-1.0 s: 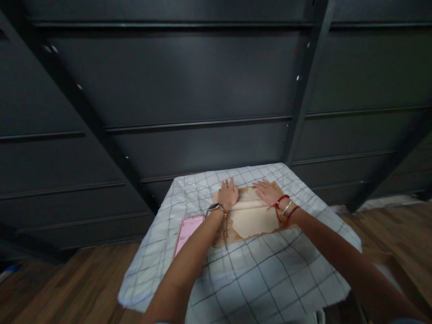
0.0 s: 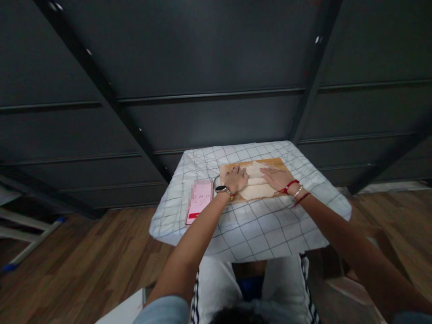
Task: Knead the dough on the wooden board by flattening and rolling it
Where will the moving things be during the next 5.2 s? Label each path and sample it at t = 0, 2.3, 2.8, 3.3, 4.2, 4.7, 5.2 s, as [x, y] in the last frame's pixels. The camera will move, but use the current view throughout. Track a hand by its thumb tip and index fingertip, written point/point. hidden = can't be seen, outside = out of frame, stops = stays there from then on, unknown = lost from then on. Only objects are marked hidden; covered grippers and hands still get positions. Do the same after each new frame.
wooden rolling pin: [254, 182] [253, 179] [249, 171] [252, 176] [250, 174] [248, 171] [254, 180]
left hand: [246, 174]/[246, 171] [245, 171]/[241, 163] [237, 152]/[234, 148] [243, 166]/[241, 163] [242, 163]/[239, 157] [237, 154]/[235, 150] [245, 177]/[245, 172]

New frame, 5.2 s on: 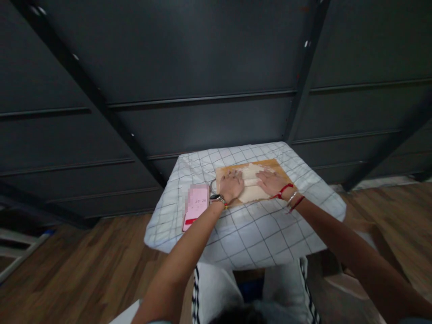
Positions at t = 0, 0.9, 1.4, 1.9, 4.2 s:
wooden rolling pin: [250, 183] [245, 177] [244, 175] [249, 180] [252, 183]
left hand: [241, 180]/[241, 175] [236, 163]/[234, 164] [233, 161]/[231, 162] [240, 173]/[239, 175] [245, 182]/[243, 175]

